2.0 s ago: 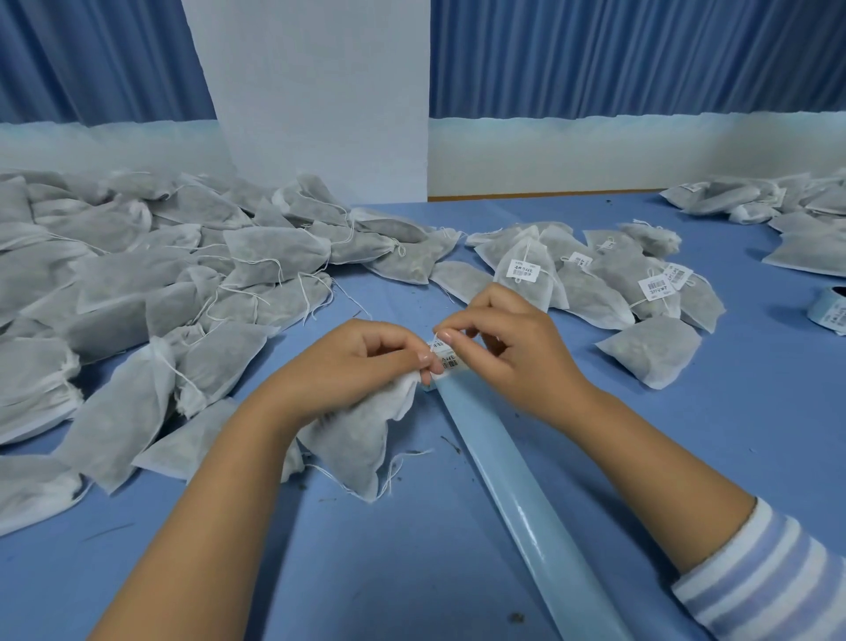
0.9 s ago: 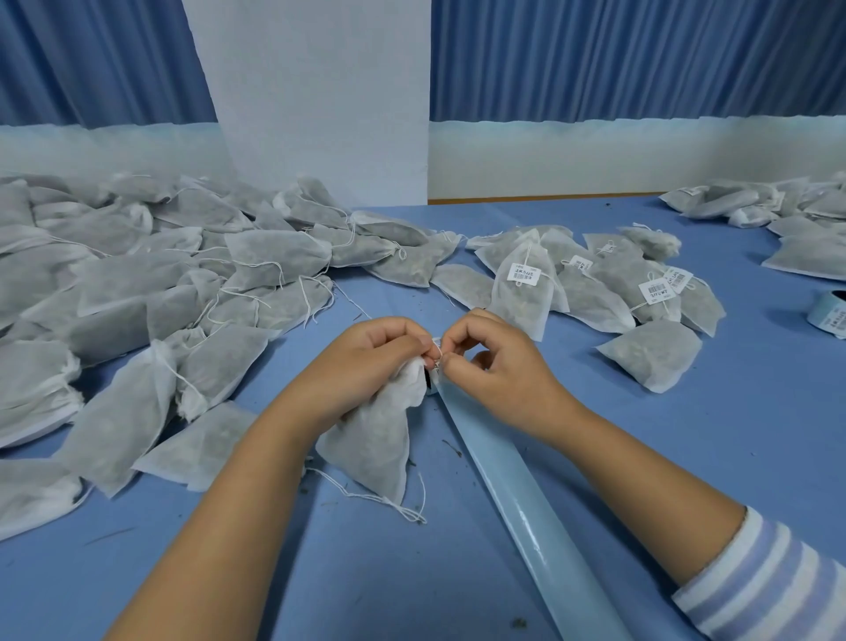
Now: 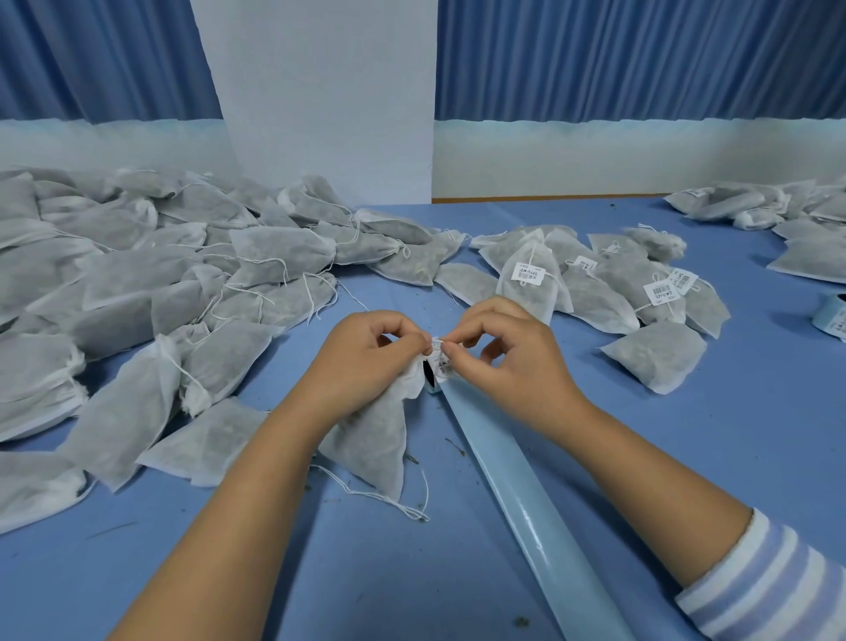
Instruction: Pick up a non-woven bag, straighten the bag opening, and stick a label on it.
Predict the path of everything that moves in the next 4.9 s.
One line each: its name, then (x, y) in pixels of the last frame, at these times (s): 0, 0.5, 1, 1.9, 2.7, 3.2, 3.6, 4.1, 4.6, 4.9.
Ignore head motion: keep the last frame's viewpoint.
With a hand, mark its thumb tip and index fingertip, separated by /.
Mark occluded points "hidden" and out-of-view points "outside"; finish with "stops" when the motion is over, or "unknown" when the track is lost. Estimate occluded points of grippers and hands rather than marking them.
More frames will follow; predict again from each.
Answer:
white non-woven drawstring bag: (374, 431) (381, 427) (383, 427) (395, 428) (384, 434) (374, 443) (374, 444) (369, 450) (366, 458) (371, 461)
left hand: (423, 335)/(424, 355) (438, 333)/(433, 348) (435, 334)/(445, 337) (432, 327)/(451, 334) (436, 334)/(447, 343) (454, 357)/(451, 361) (450, 350)/(452, 369) (453, 361)/(447, 379) (460, 369)/(445, 388) (472, 373)/(464, 394)
right hand: (445, 350)/(445, 350) (451, 341)/(454, 342) (451, 343)/(452, 344) (435, 346)/(443, 339) (459, 332)/(456, 339) (462, 330)/(460, 336) (474, 312)/(473, 317) (474, 313)/(473, 319) (470, 315)/(471, 322) (464, 319)/(463, 325)

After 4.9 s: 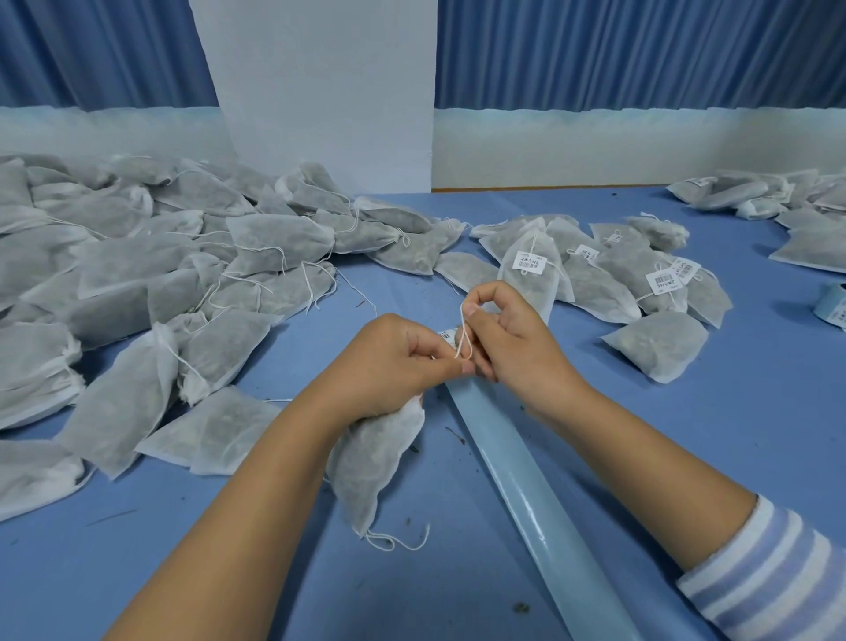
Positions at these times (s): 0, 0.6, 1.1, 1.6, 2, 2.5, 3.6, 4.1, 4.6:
white non-woven drawstring bag: (371, 449) (377, 445) (381, 408) (401, 362) (412, 340) (419, 336) (418, 350) stops
left hand: (473, 361)/(465, 382) (460, 334)/(458, 356) (399, 338)/(392, 352) (391, 292)/(379, 314) (391, 274)/(388, 298) (425, 307)/(426, 322) (414, 319)/(426, 328) (416, 326)/(430, 335) (409, 329)/(426, 334)
right hand: (465, 307)/(464, 313) (479, 292)/(481, 301) (475, 296)/(474, 302) (427, 343)/(419, 342) (429, 340)/(425, 342) (436, 333)/(432, 333) (459, 351)/(451, 330) (458, 353)/(445, 342) (458, 346)/(447, 333)

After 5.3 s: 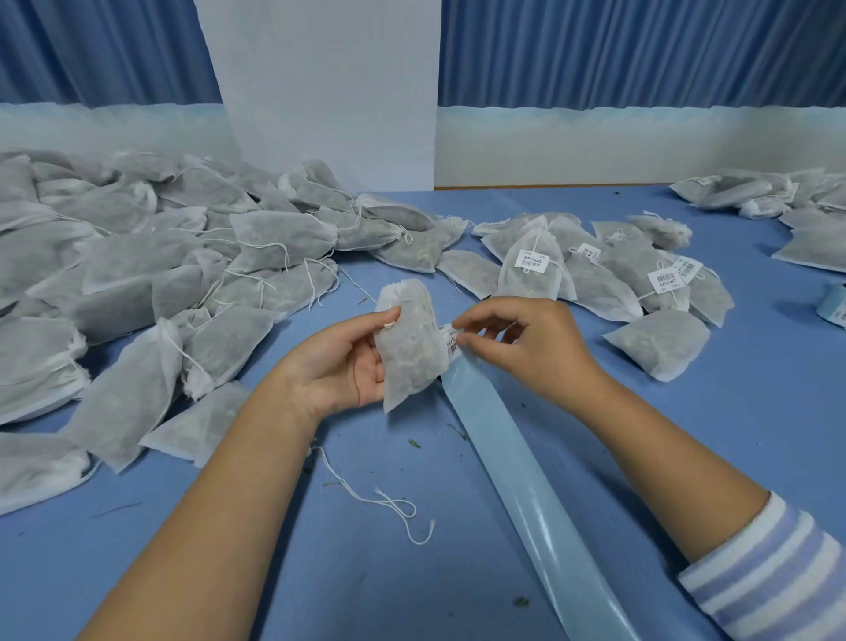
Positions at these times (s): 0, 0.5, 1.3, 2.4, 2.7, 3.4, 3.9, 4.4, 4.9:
white non-woven drawstring bag: (411, 344) (410, 340) (425, 345) (448, 383) (433, 388) (423, 374) (430, 375) (432, 372) (451, 349)
label roll with blue backing strip: (488, 430) (477, 429) (507, 429) (501, 457) stops
white barcode label: (451, 342) (450, 339) hidden (478, 248) (470, 247) (440, 326) (441, 334) (441, 335) (451, 311)
left hand: (400, 319)/(422, 321) (401, 319)/(422, 319) (412, 322)/(437, 325) (456, 359)/(458, 364) (446, 374)/(441, 361) (432, 352)/(426, 346) (442, 362)/(439, 346) (428, 317)/(428, 350) (435, 297)/(454, 319)
right hand: (460, 338)/(454, 326) (460, 333)/(456, 321) (461, 338)/(452, 329) (455, 314)/(476, 260) (452, 315)/(470, 261) (445, 320)/(449, 326) (443, 328)/(451, 331) (440, 335)/(453, 321) (462, 308)/(447, 327)

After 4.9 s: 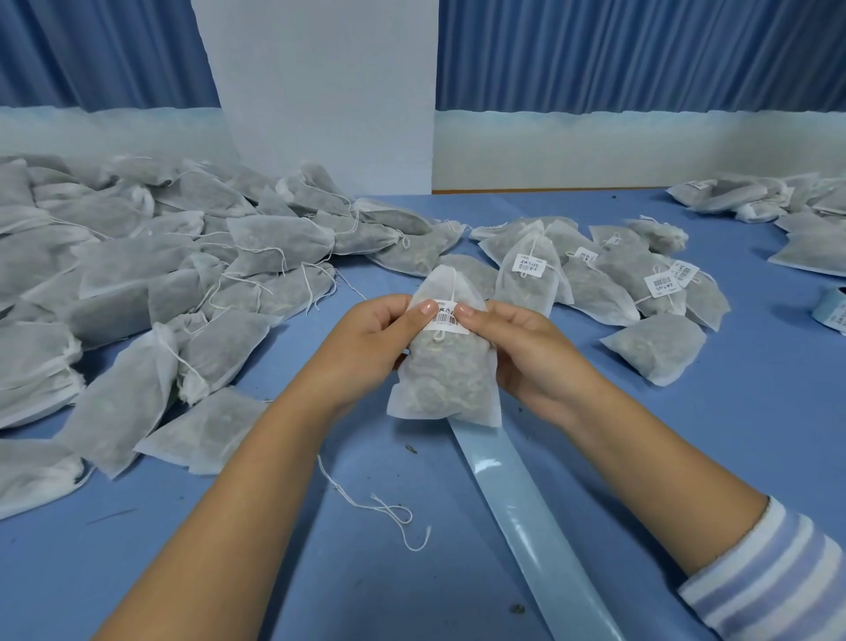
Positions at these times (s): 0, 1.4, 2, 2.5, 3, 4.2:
white non-woven drawstring bag: (447, 354) (485, 293) (486, 283) (500, 268) (487, 259) (487, 259)
white non-woven drawstring bag: (222, 352) (222, 352) (222, 352) (222, 352) (222, 352) (317, 308)
label roll with blue backing strip: (490, 456) (490, 456) (491, 447) (428, 425) (428, 407) (425, 404)
white barcode label: (447, 316) (490, 274) (489, 271) (508, 258) (500, 256) (500, 256)
left hand: (432, 301)/(451, 324) (458, 338)/(437, 327) (479, 390)/(487, 346) (423, 361)/(433, 326) (410, 338)/(400, 293) (311, 286)/(317, 282)
right hand: (458, 312)/(444, 332) (501, 309)/(489, 288) (477, 306)/(476, 286) (494, 297)/(499, 273) (425, 333)/(443, 353) (457, 315)/(440, 302)

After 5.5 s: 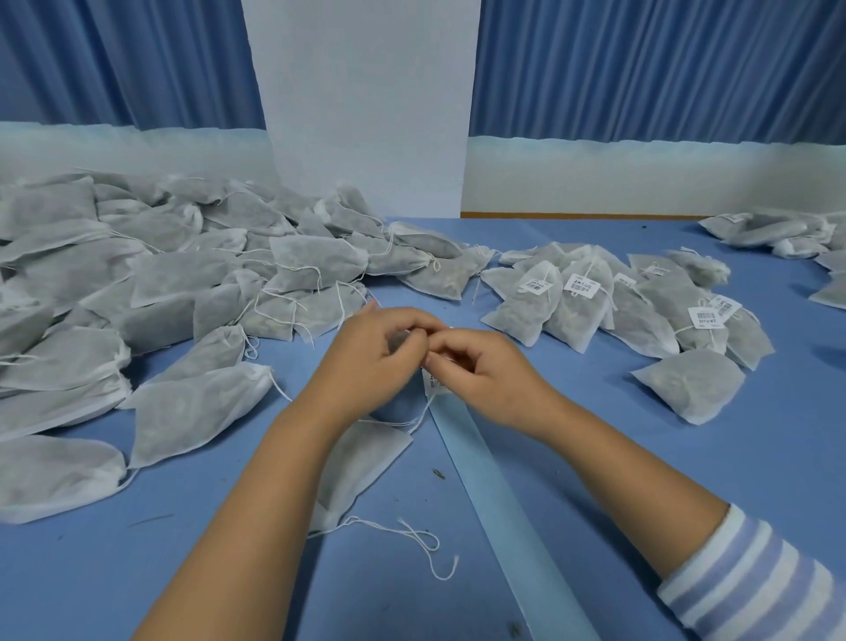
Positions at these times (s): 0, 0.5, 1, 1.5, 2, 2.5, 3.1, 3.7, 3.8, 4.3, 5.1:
white non-woven drawstring bag: (370, 311) (395, 380) (395, 392) (405, 395) (402, 396) (406, 397) (405, 398) (405, 394) (406, 394) (409, 395) (407, 407)
left hand: (422, 336)/(453, 334) (432, 343)/(437, 354) (426, 317)/(439, 309) (439, 332)/(454, 352) (429, 327)/(443, 344) (437, 325)/(442, 335) (435, 329)/(440, 342) (422, 322)/(439, 330) (424, 322)/(441, 332) (434, 324)/(453, 338) (465, 365)/(461, 347)
right hand: (424, 358)/(417, 370) (463, 311)/(459, 300) (462, 321)/(451, 316) (454, 327)/(448, 303) (442, 341)/(441, 347) (453, 340)/(458, 340) (448, 342)/(444, 348) (446, 343)/(447, 327) (451, 340)/(457, 329) (459, 343)/(451, 339) (453, 332)/(450, 329)

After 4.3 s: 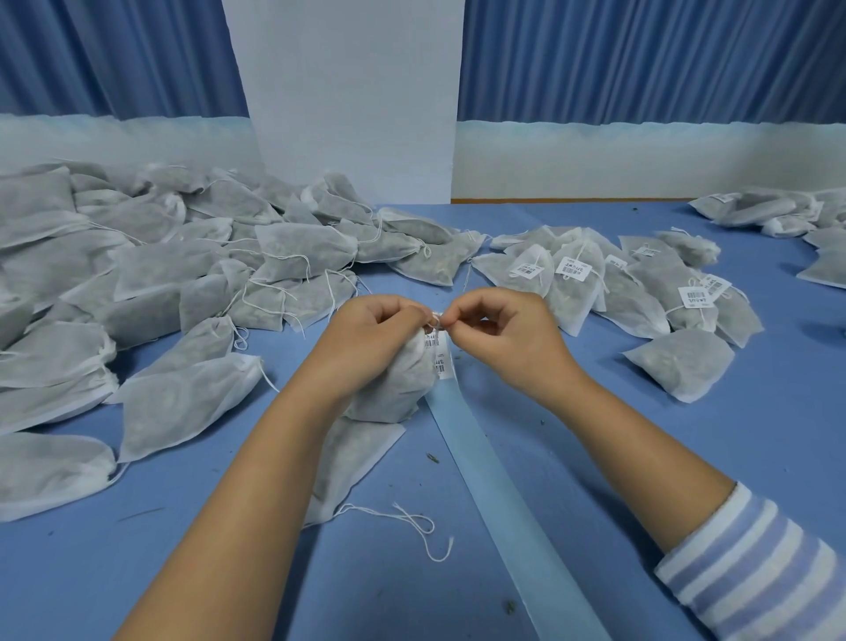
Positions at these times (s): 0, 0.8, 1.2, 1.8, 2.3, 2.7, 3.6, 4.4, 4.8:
white non-woven drawstring bag: (399, 379) (398, 392) (399, 392) (417, 401) (430, 391) (400, 339) (414, 334) (388, 370) (383, 350)
left hand: (424, 308)/(444, 322) (456, 349)/(452, 331) (440, 337)/(441, 352) (465, 346)/(460, 362) (482, 382)/(472, 348) (393, 290)/(386, 305) (432, 298)/(412, 306) (407, 341)/(402, 340) (397, 319)/(420, 325)
right hand: (450, 327)/(442, 323) (443, 316)/(441, 313) (463, 291)/(463, 295) (469, 283)/(471, 288) (483, 268)/(485, 273) (466, 278)/(468, 278) (431, 327)/(428, 327) (447, 360)/(455, 343) (449, 343)/(441, 325)

